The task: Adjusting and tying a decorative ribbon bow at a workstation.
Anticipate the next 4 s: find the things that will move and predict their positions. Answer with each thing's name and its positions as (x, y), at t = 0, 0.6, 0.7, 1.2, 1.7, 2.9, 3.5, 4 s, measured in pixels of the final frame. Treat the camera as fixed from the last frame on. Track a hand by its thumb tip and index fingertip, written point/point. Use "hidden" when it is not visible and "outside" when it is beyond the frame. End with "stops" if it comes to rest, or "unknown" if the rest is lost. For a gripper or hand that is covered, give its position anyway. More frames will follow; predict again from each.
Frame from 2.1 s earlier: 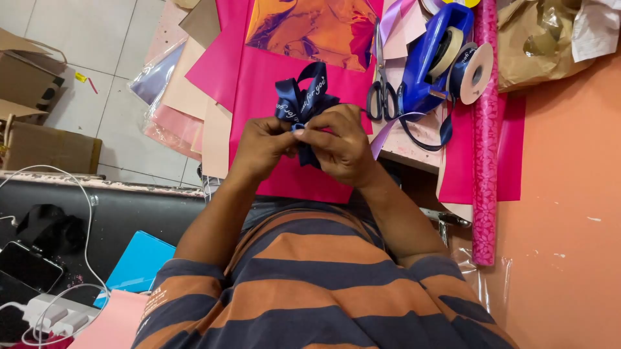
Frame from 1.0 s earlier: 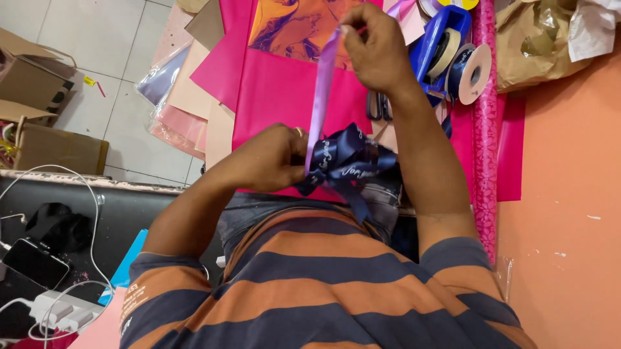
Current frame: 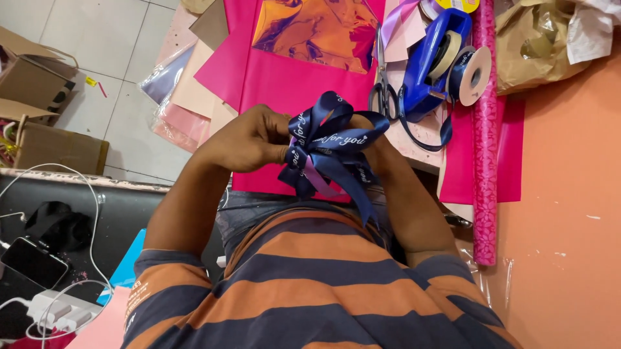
navy blue printed ribbon bow: (327, 145) (329, 142) (330, 140) (330, 140) (331, 140) (315, 183) (307, 168) (304, 160)
lilac satin ribbon strip: (314, 174) (312, 166) (313, 164) (333, 182) (369, 181) (332, 147) (324, 146) (326, 143)
left hand: (310, 165)/(307, 165) (307, 151)/(295, 157) (305, 147)/(293, 154) (312, 152)/(320, 145) (309, 151)/(321, 141) (306, 171)/(292, 171) (307, 166)/(286, 164) (307, 161)/(291, 158)
right hand: (320, 128)/(310, 116) (338, 147)/(329, 141) (345, 155)/(336, 149) (331, 150)/(321, 146) (325, 149)/(315, 148) (343, 140)/(352, 149) (328, 145)/(324, 149) (337, 144)/(338, 149)

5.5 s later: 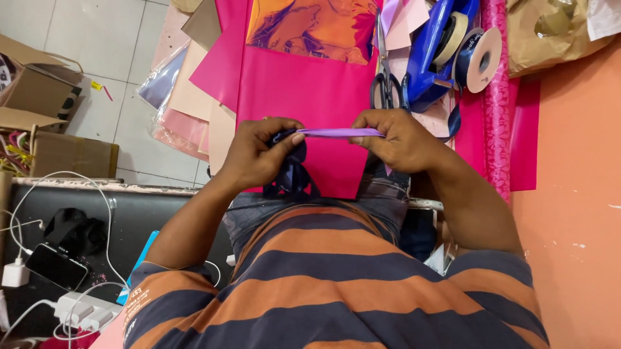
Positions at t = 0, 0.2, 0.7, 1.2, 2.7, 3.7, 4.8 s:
navy blue printed ribbon bow: (289, 163) (283, 164) (279, 153) (313, 172) (305, 154) (296, 186) (301, 186)
lilac satin ribbon strip: (338, 133) (335, 125) (313, 118) (333, 114) (322, 127) (320, 138) (295, 125)
left hand: (303, 137)/(306, 132) (299, 132)/(303, 132) (285, 114)/(290, 113) (308, 128)/(310, 124) (311, 134)/(313, 117) (303, 154)/(313, 149) (318, 152)/(325, 146)
right hand: (356, 140)/(353, 144) (356, 128)/(353, 121) (352, 134)/(347, 134) (321, 145)/(324, 122) (332, 128)/(328, 128) (326, 111)/(319, 89) (284, 96)/(279, 89)

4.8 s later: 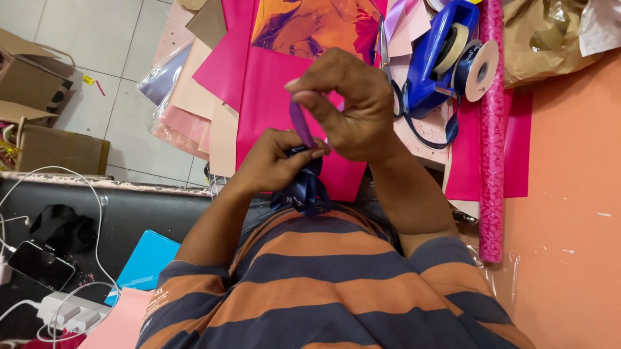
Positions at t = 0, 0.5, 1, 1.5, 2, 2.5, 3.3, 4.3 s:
navy blue printed ribbon bow: (304, 186) (306, 187) (301, 191) (295, 181) (303, 186) (316, 172) (328, 174) (323, 115)
lilac satin ribbon strip: (303, 124) (271, 152) (279, 151) (250, 138) (259, 139) (243, 174) (287, 228) (361, 164)
left hand: (322, 153)/(328, 147) (316, 136)/(318, 133) (317, 152)/(297, 148) (297, 133)/(306, 128) (294, 146)/(307, 150) (257, 177)/(287, 192) (283, 206)/(267, 232) (302, 182)/(318, 185)
right hand: (297, 94)/(292, 87) (325, 120)/(316, 109) (286, 130)/(279, 131) (320, 101)/(311, 97) (314, 135)/(316, 142) (350, 172)/(355, 167) (351, 190)/(371, 177) (353, 132)/(362, 142)

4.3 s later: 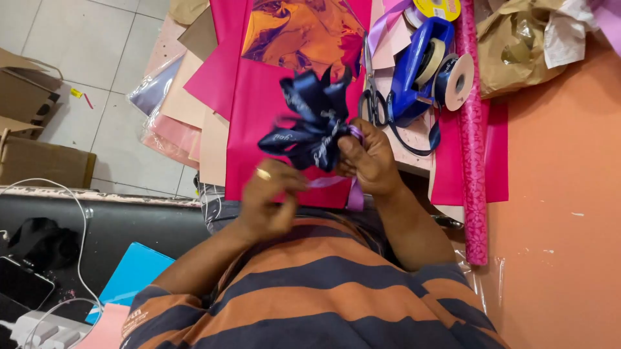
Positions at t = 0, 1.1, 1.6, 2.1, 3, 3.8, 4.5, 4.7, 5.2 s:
navy blue printed ribbon bow: (312, 123) (303, 146) (313, 144) (306, 142) (289, 136) (295, 139) (343, 108) (341, 115) (330, 137)
lilac satin ribbon strip: (349, 170) (344, 137) (348, 123) (277, 113) (318, 126) (319, 136) (371, 103) (356, 114) (327, 127)
left hand: (293, 188)/(308, 190) (280, 134)/(252, 103) (299, 141)/(288, 131) (287, 133)/(288, 133) (274, 124)/(271, 134) (278, 123)/(279, 135) (215, 101)/(218, 87) (266, 115)/(251, 86) (320, 145)/(320, 114)
right hand: (341, 139)/(350, 149) (329, 138)/(324, 124) (335, 119)/(332, 103) (319, 131)/(309, 111) (375, 90)/(371, 100) (315, 151)/(320, 126) (371, 105)/(371, 105) (356, 112)/(358, 112) (342, 127)/(346, 107)

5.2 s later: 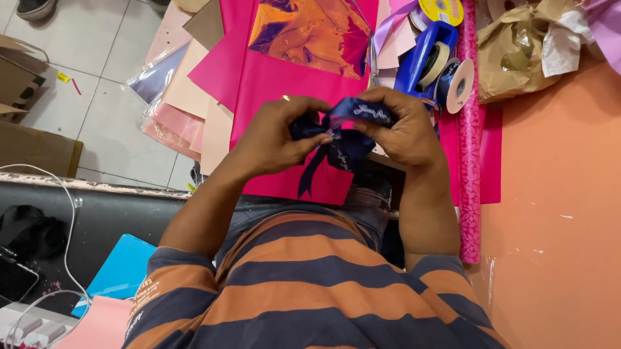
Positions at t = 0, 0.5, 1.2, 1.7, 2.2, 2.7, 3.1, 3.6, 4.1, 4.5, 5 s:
navy blue printed ribbon bow: (340, 134) (316, 142) (313, 142) (293, 146) (296, 141) (305, 130) (305, 127) (307, 122) (301, 136) (305, 132) (300, 137)
lilac satin ribbon strip: (337, 123) (341, 105) (321, 166) (273, 181) (270, 173) (288, 143) (295, 139) (305, 152) (308, 131) (305, 132) (310, 127)
left hand: (329, 141)/(332, 110) (324, 136)/(323, 117) (318, 130)/(317, 117) (276, 126)/(267, 109) (266, 136)/(270, 132) (289, 127)/(294, 119) (289, 125)/(290, 115) (286, 143)/(286, 135) (296, 127)/(292, 118) (304, 147)/(298, 126) (309, 135)/(301, 120)
right hand: (351, 124)/(357, 104) (369, 175)/(345, 144) (334, 135)/(328, 132) (295, 170)/(297, 150) (290, 158)/(299, 136) (298, 144)/(297, 147) (301, 133)/(300, 133) (309, 135)/(312, 131) (308, 144)/(310, 135) (316, 139)/(314, 135) (314, 132)/(316, 123)

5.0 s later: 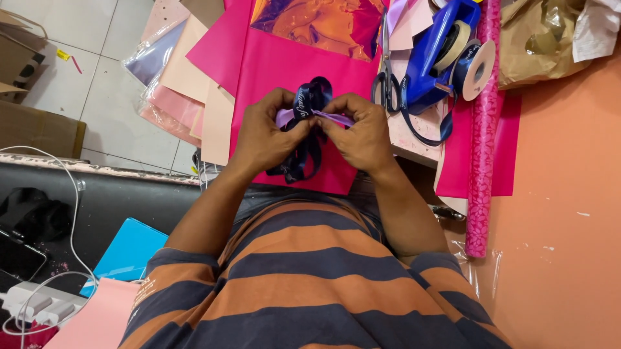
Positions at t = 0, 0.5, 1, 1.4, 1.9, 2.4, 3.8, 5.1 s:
navy blue printed ribbon bow: (305, 126) (305, 116) (307, 126) (310, 119) (311, 115) (311, 110) (323, 132) (291, 118)
lilac satin ribbon strip: (315, 115) (313, 110) (317, 115) (316, 113) (316, 114) (316, 113) (318, 102) (340, 145)
left hand: (315, 124)/(306, 108) (304, 110)/(296, 103) (310, 120)/(300, 105) (311, 115)/(300, 107) (311, 122)/(300, 110) (302, 118)/(304, 107) (326, 113)/(326, 83) (329, 154)/(331, 142)
right hand: (320, 120)/(323, 111) (311, 127)/(316, 100) (322, 123)/(327, 107) (319, 121)/(331, 109) (319, 118)/(324, 114) (321, 116)/(327, 105) (337, 113)/(339, 113) (333, 140)/(327, 126)

